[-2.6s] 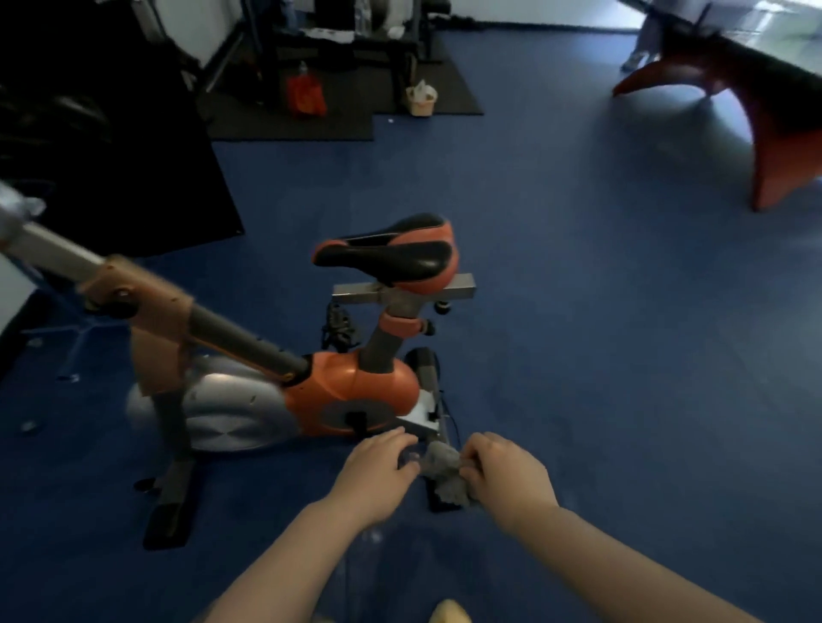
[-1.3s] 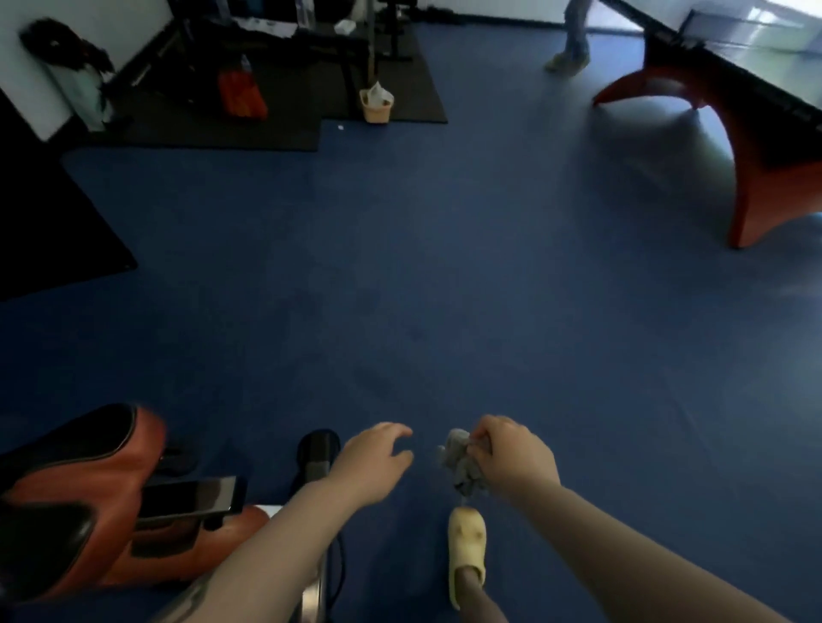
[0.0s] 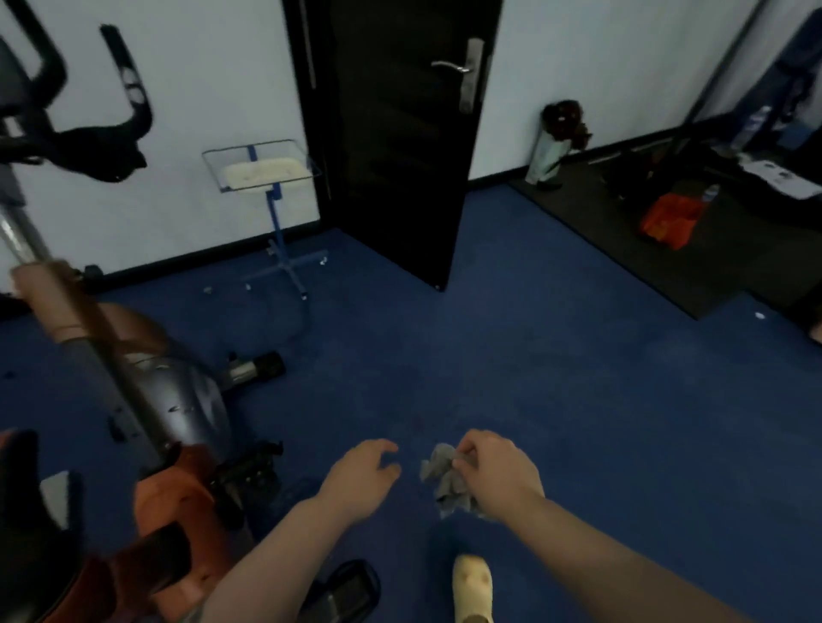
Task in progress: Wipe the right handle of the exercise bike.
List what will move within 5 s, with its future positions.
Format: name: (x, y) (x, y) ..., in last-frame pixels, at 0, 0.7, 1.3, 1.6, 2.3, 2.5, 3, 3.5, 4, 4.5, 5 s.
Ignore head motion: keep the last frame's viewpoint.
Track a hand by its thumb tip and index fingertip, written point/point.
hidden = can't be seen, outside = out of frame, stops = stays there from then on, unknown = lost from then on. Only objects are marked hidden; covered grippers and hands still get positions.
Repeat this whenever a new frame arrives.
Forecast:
grey cleaning cloth: (448, 479) (357, 318) (250, 235) (215, 190) (75, 122) (72, 144) (103, 127) (96, 135) (88, 132) (87, 131) (108, 132)
left hand: (399, 462)/(396, 442) (319, 325)/(307, 316) (229, 246)/(224, 241) (199, 196)/(186, 191) (53, 152)/(35, 132) (53, 162)/(45, 145) (61, 147)/(47, 137) (54, 140)/(48, 134) (60, 137)/(50, 130) (68, 139)/(49, 130) (61, 140)/(47, 131)
right hand: (457, 451)/(457, 455) (350, 295)/(354, 299) (237, 208)/(244, 212) (197, 166)/(204, 167) (61, 121)/(62, 114) (70, 149)/(55, 129) (80, 155)/(59, 126) (121, 167)/(100, 165) (112, 143)/(86, 134) (84, 131)/(62, 119) (111, 142)/(97, 117)

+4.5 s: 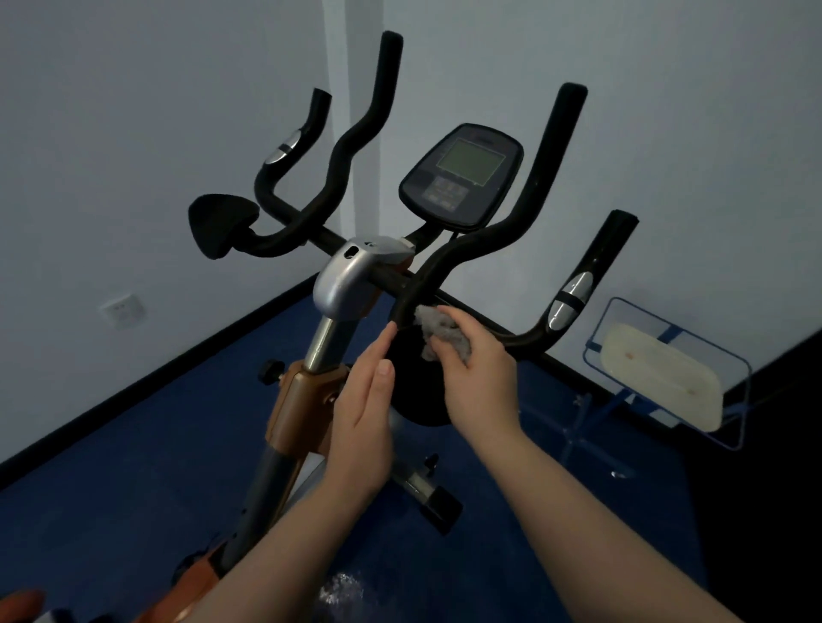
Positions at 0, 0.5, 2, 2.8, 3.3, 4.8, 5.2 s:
grey cleaning cloth: (443, 334) (454, 363) (435, 339) (462, 400) (495, 288) (483, 340) (526, 339)
left hand: (389, 360)/(396, 324) (377, 361)/(393, 324) (398, 341)/(406, 320) (395, 349)/(412, 316) (413, 318)/(429, 289) (469, 319)/(490, 301) (497, 299)/(519, 284)
right hand: (438, 335)/(437, 305) (444, 377)/(464, 336) (437, 326)/(440, 312) (465, 398)/(483, 370) (494, 270)/(494, 253) (490, 355)/(491, 332) (541, 335)/(528, 321)

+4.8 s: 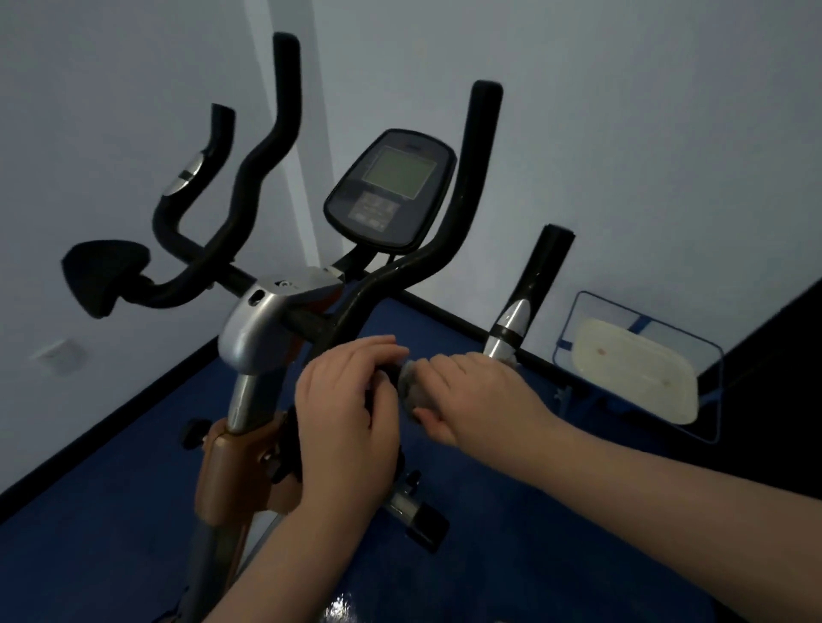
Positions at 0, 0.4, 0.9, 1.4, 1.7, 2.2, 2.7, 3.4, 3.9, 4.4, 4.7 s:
grey cleaning cloth: (414, 389) (464, 382) (513, 313) (522, 276) (528, 253) (542, 242) (545, 244) (543, 258) (513, 318) (520, 294) (481, 337)
left hand: (383, 378)/(406, 353) (420, 346)/(442, 325) (477, 338)/(473, 353) (503, 357)/(475, 387) (505, 358)/(472, 385) (505, 359)/(475, 384) (505, 357)/(474, 384) (510, 359)/(479, 384) (512, 354)/(478, 387) (447, 371)/(453, 376) (404, 385)/(417, 381)
right hand: (421, 408)/(424, 377) (479, 377)/(465, 359) (518, 306)/(494, 291) (531, 256)/(518, 250) (548, 224)/(522, 225) (535, 191)/(541, 230) (549, 186)/(536, 201) (586, 206)/(545, 220) (554, 275)/(558, 254) (536, 274)/(574, 231) (473, 347)/(461, 338)

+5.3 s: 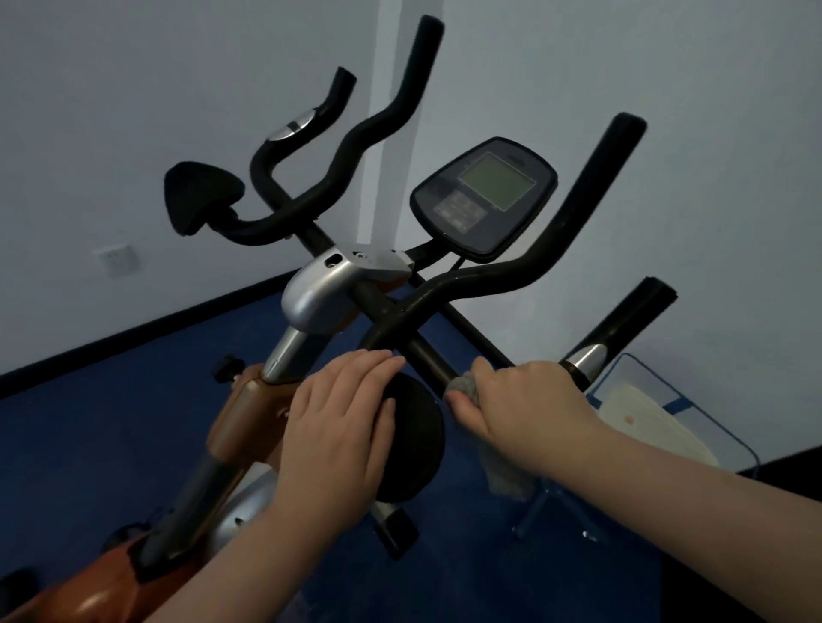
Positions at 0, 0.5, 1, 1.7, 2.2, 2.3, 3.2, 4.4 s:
grey cleaning cloth: (488, 434) (455, 404) (483, 420) (363, 271) (367, 297) (369, 302) (361, 350) (509, 288)
left hand: (389, 400)/(397, 360) (388, 396)/(402, 364) (390, 380)/(403, 362) (320, 296)/(317, 260) (340, 312)/(330, 260) (342, 309)/(335, 257) (322, 338)/(332, 317) (460, 289)/(476, 250)
right hand: (448, 396)/(479, 379) (430, 364)/(406, 324) (437, 386)/(451, 363) (373, 270)/(343, 249) (354, 310)/(356, 295) (363, 309)/(359, 301) (365, 363)/(334, 346) (522, 267)/(506, 255)

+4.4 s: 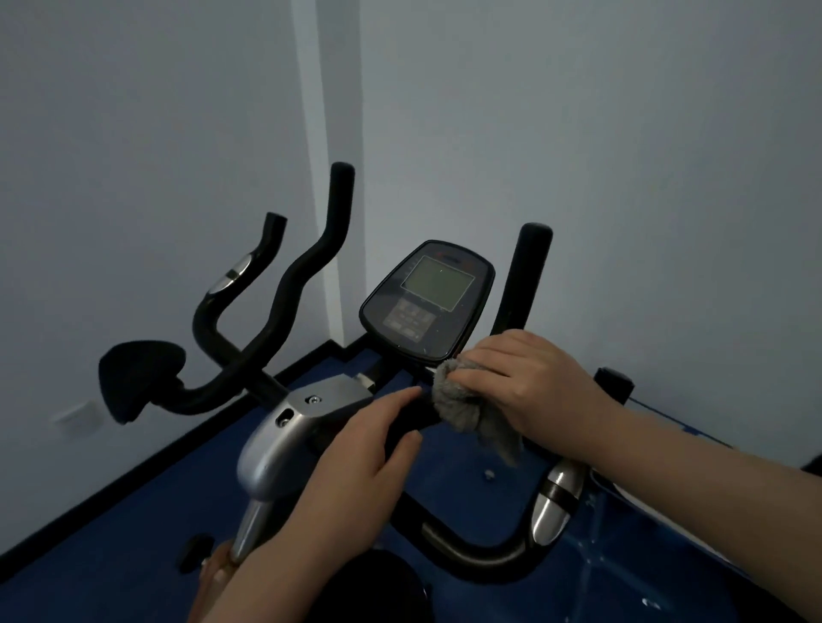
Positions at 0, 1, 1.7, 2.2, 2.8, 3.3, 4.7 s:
grey cleaning cloth: (470, 406) (570, 258) (542, 279) (560, 316) (531, 283) (512, 317) (509, 330)
left hand: (418, 429)/(424, 382) (510, 258)/(529, 223) (514, 272)/(522, 243) (512, 320)/(516, 285) (480, 386)/(492, 342) (469, 394)/(486, 350) (438, 405)/(447, 370)
right hand: (477, 381)/(458, 372) (558, 231)/(577, 227) (530, 273)/(530, 254) (553, 306)/(544, 295) (538, 263)/(521, 234) (511, 325)/(492, 300) (490, 336)/(490, 320)

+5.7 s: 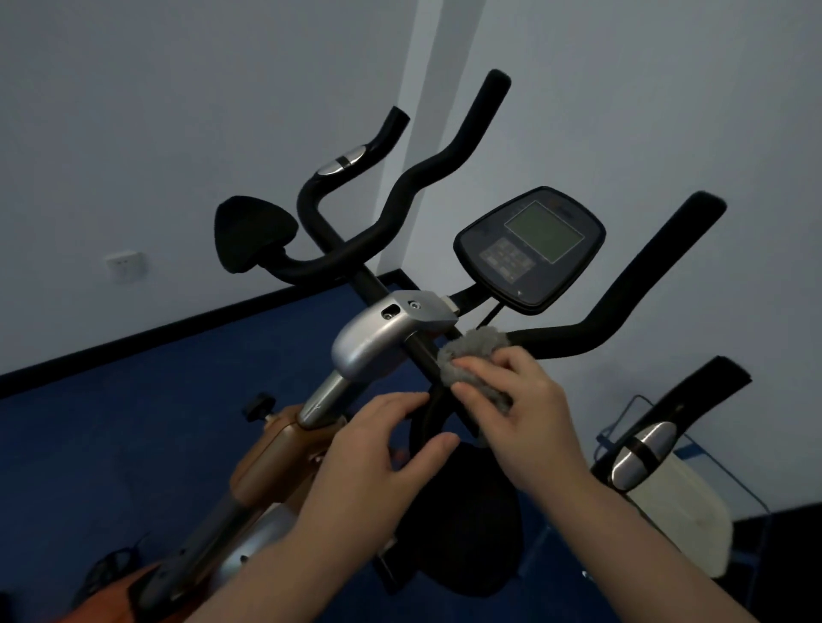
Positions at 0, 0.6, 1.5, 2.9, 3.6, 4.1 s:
grey cleaning cloth: (473, 362) (477, 345) (405, 310) (538, 245) (525, 239) (475, 231)
left hand: (461, 443)/(448, 396) (399, 428)/(396, 392) (320, 362)/(335, 343) (420, 270)/(437, 261) (424, 288)/(435, 282) (427, 287)/(438, 281)
right hand: (456, 382)/(455, 355) (466, 300)/(461, 305) (324, 306)/(399, 268) (566, 185)/(563, 203) (514, 246)/(530, 222) (458, 245)/(460, 210)

